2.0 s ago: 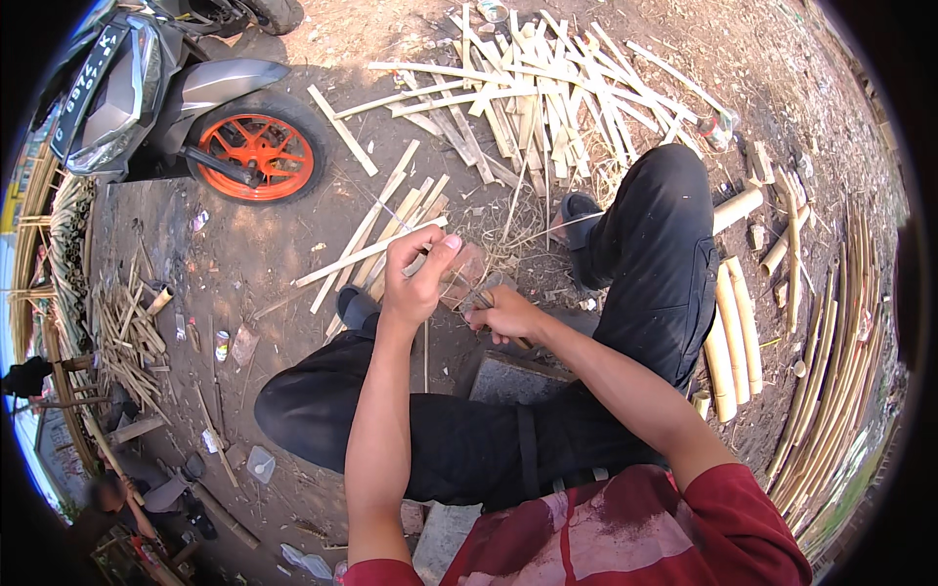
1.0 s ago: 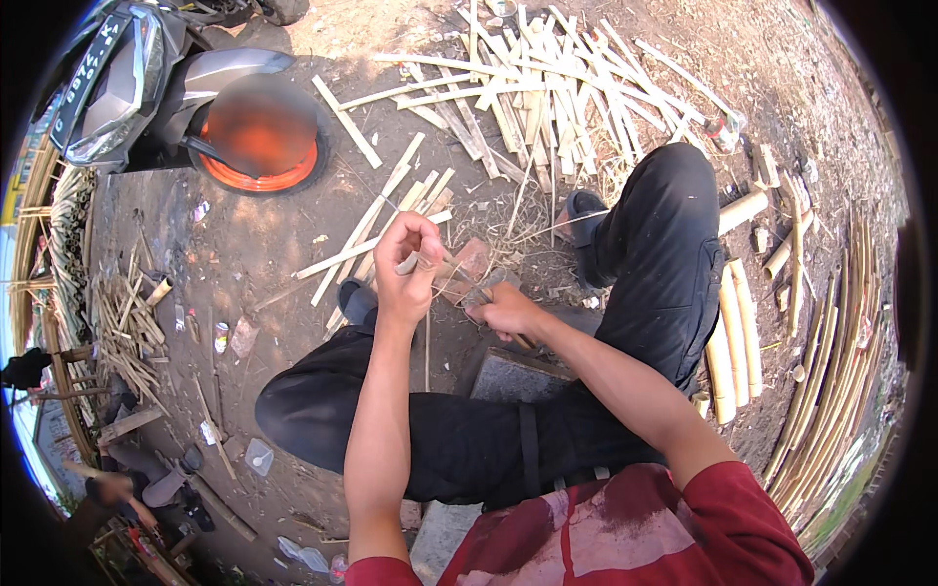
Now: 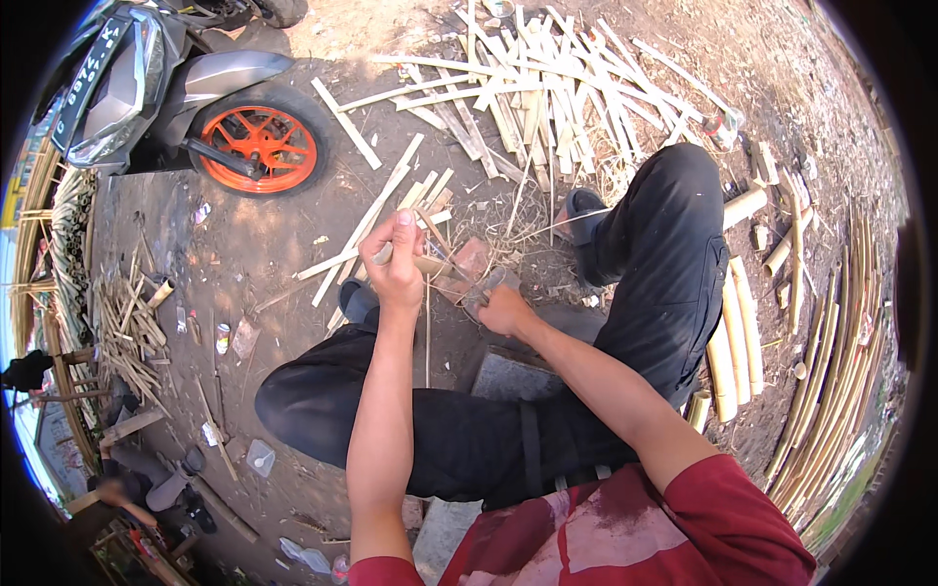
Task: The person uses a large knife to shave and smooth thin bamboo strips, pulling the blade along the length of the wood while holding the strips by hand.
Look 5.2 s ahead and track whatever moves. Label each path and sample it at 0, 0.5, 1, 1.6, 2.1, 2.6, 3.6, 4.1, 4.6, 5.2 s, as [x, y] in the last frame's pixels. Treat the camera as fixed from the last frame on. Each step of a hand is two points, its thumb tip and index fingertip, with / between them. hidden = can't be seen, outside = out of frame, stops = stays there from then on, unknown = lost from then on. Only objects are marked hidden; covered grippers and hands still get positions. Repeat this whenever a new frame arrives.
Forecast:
large knife: [460, 272] [469, 278] [471, 285] [476, 281] [474, 287] [477, 283] [497, 170] [403, 191] [460, 253] [452, 250]
flat bamboo strip: [425, 264] [419, 265] [418, 269] [415, 272] [400, 287] [405, 278] [381, 272] [397, 256] [400, 262] [377, 263]
thin bamboo sliver: [437, 237] [437, 216] [442, 213] [429, 219] [446, 204] [438, 213] [513, 244] stops
left hand: [408, 208]/[421, 241] [393, 217]/[400, 251] [383, 220]/[391, 250] [359, 249]/[360, 272] [351, 258]/[360, 281] [362, 245]/[369, 266] [305, 255]/[334, 262] [346, 231]/[359, 237] [354, 219]/[356, 239] [336, 247]/[322, 228]
right hand: [484, 306]/[494, 309] [491, 311]/[503, 312] [492, 320]/[503, 320] [491, 310]/[498, 318] [501, 320]/[506, 309] [502, 312]/[506, 308] [490, 203]/[507, 214] [405, 260]/[418, 249] [487, 305]/[493, 304] [453, 269]/[470, 286]

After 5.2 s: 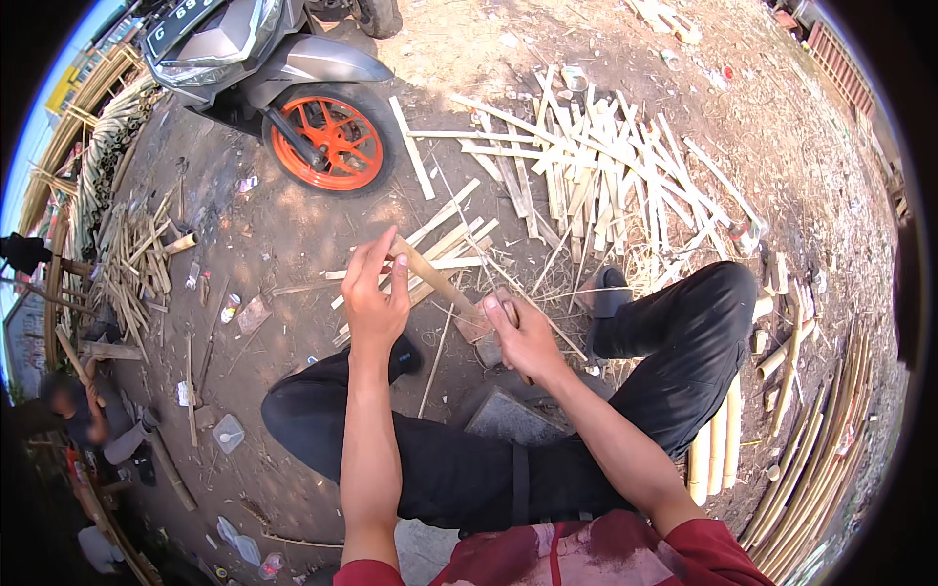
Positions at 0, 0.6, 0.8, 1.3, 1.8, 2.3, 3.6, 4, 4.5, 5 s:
large knife: [494, 289] [468, 217] [466, 214] [467, 203] [454, 208] [444, 270] [492, 325] [435, 296] [431, 298] [460, 320]
flat bamboo strip: [435, 278] [476, 291] [479, 286] [479, 285] [474, 284] [463, 285] [422, 288] [420, 291] [418, 291] [410, 289]
left hand: [403, 253]/[397, 233] [461, 288]/[454, 273] [467, 290]/[462, 273] [466, 294]/[464, 277] [462, 294]/[459, 280] [425, 293]/[415, 282] [358, 285]/[346, 278] [345, 291]/[335, 288] [341, 286]/[331, 283] [330, 284]/[321, 284]
right hand: [492, 305]/[499, 324] [513, 287]/[488, 336] [516, 288]/[491, 339] [517, 280]/[494, 334] [508, 283]/[485, 339] [484, 319]/[480, 358] [499, 333]/[503, 360] [467, 325]/[475, 359] [468, 328]/[479, 353] [488, 335]/[496, 361]

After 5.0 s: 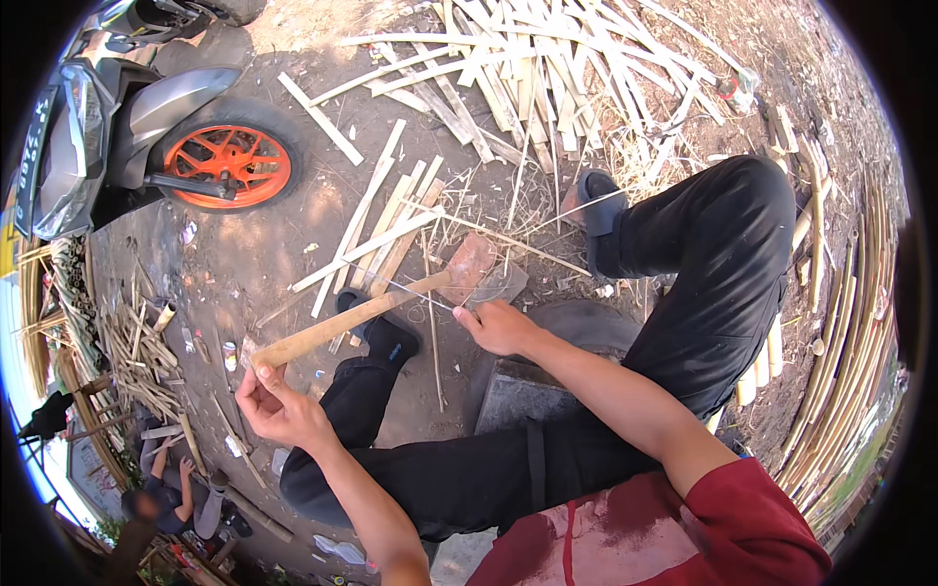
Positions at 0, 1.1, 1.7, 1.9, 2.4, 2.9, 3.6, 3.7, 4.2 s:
large knife: [431, 300] [333, 289] [282, 341] [287, 334] [305, 349] [392, 324] [419, 310] [436, 304] [417, 316]
flat bamboo strip: [346, 321] [371, 351] [381, 351] [384, 347] [393, 340] [377, 340] [363, 338] [357, 349] [361, 352]
left hand: [260, 367]/[256, 366] [335, 382]/[323, 371] [356, 381]/[341, 374] [364, 377]/[345, 372] [352, 379]/[335, 369] [330, 379]/[313, 366] [307, 380]/[294, 371] [305, 384]/[297, 381] [260, 423]/[287, 399]
right hand: [466, 309]/[488, 326] [423, 346]/[448, 372] [395, 399]/[432, 423] [400, 397]/[435, 419] [412, 401]/[448, 403] [446, 358]/[475, 374] [459, 328]/[484, 343] [468, 322]/[495, 338] [462, 336]/[489, 354]

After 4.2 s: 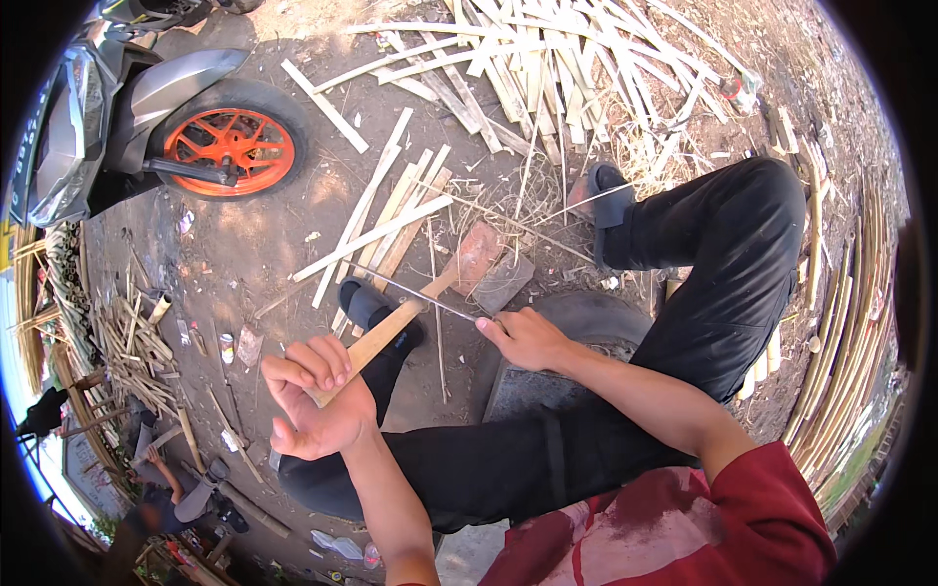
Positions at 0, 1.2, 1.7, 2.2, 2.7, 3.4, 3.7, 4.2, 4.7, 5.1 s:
large knife: [431, 300] [374, 286] [462, 285] [471, 303] [483, 305] [500, 279] [480, 278] [515, 280] [474, 268] [489, 276]
flat bamboo strip: [385, 333] [397, 302] [372, 316] [365, 318] [375, 313] [379, 294] [367, 290] [380, 278] stops
left hand: [275, 409]/[303, 383] [270, 305]/[300, 331] [244, 337]/[268, 352] [248, 334]/[266, 351] [251, 324]/[272, 338] [250, 310]/[270, 328] [243, 300]/[267, 317] [250, 279]/[282, 287] [262, 241]/[297, 260] [270, 234]/[299, 251]
right hand: [477, 322]/[502, 341] [453, 318]/[474, 339] [491, 302]/[516, 320] [520, 320]/[541, 339] [531, 330]/[549, 346] [526, 299]/[543, 320] [511, 300]/[530, 330] [535, 299]/[550, 322] [517, 301]/[530, 334] [521, 296]/[539, 325]

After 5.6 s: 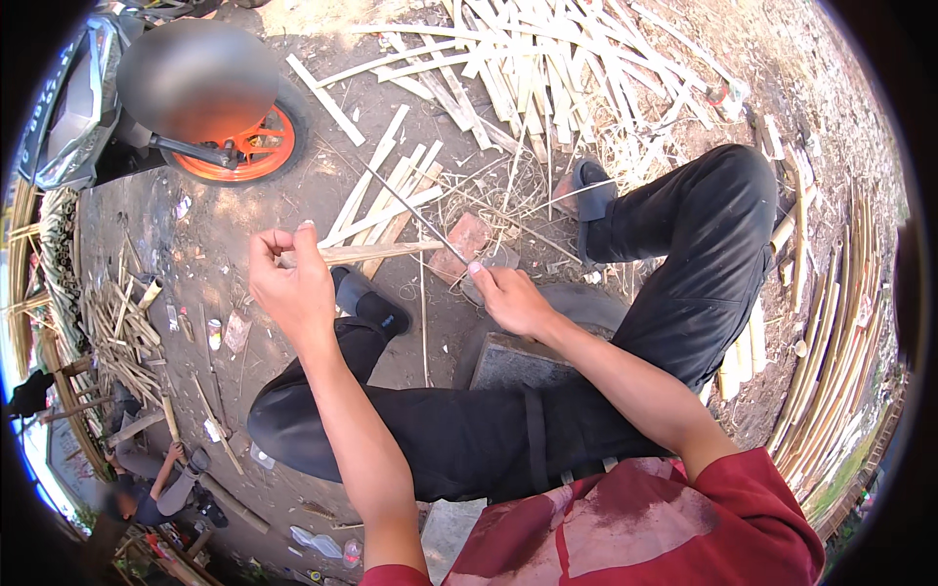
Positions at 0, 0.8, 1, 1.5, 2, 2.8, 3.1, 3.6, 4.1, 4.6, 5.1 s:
large knife: [422, 220] [346, 198] [330, 194] [326, 195] [311, 213] [381, 267] [365, 259] [348, 221] [408, 240] [412, 253] [385, 251]
flat bamboo strip: [366, 252] [381, 264] [389, 266] [395, 266] [393, 266] [403, 282] [397, 280] [408, 262] [399, 251] [378, 254] [373, 267]
left hand: [298, 220]/[295, 246] [361, 265]/[359, 249] [369, 268]/[368, 252] [378, 268]/[375, 254] [378, 277]/[373, 267] [363, 167]/[361, 97] [310, 160]/[292, 116] [379, 266]/[364, 264] [362, 254]/[350, 257] [321, 259]/[311, 262] [313, 286]/[301, 288]
right hand: [476, 265]/[490, 297] [421, 278]/[428, 319] [415, 282]/[417, 319] [416, 282]/[421, 320] [414, 296]/[436, 320] [425, 296]/[458, 308] [426, 290]/[462, 307] [427, 271]/[454, 292] [457, 285]/[477, 309] [458, 281]/[478, 307] [438, 285]/[456, 312]

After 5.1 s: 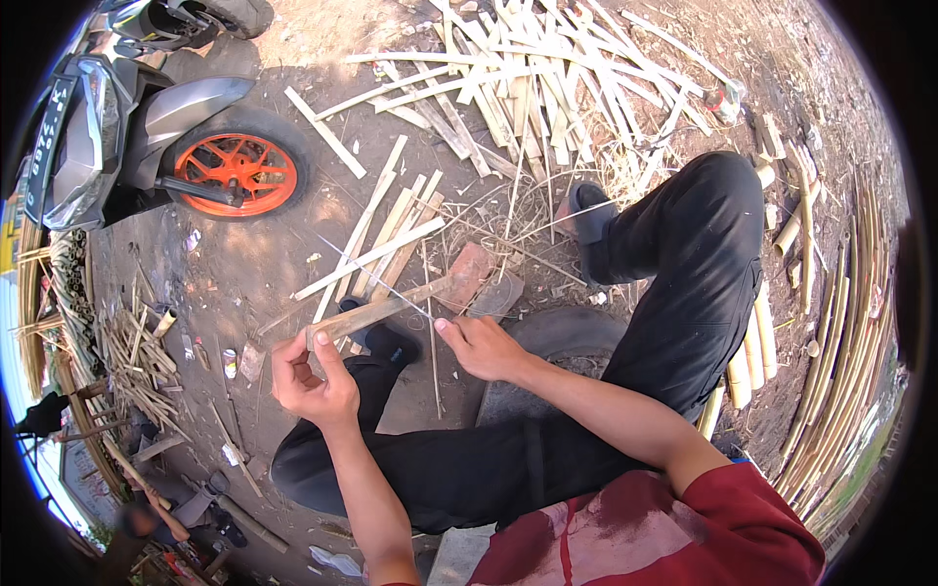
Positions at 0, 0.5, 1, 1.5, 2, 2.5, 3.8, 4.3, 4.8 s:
large knife: [390, 289] [437, 292] [389, 293] [361, 305] [429, 291] [437, 288] [351, 295] [357, 257] [306, 291]
flat bamboo strip: [375, 312] [360, 317] [377, 309] [381, 301] [374, 305] [377, 300] [380, 321] [380, 338] [384, 333]
left hand: [320, 333]/[309, 335] [302, 341]/[297, 350] [288, 326]/[300, 349] [284, 308]/[294, 338] [277, 313]/[289, 340] [273, 309]/[284, 335] [329, 314]/[335, 326] [371, 351]/[357, 344] [368, 352]/[351, 340]
right hand: [442, 321]/[462, 344] [465, 311]/[486, 330] [440, 319]/[463, 338] [432, 330]/[455, 342] [453, 311]/[475, 334] [473, 313]/[495, 331] [420, 337]/[443, 362] [431, 318]/[449, 354] [403, 361]/[427, 384]

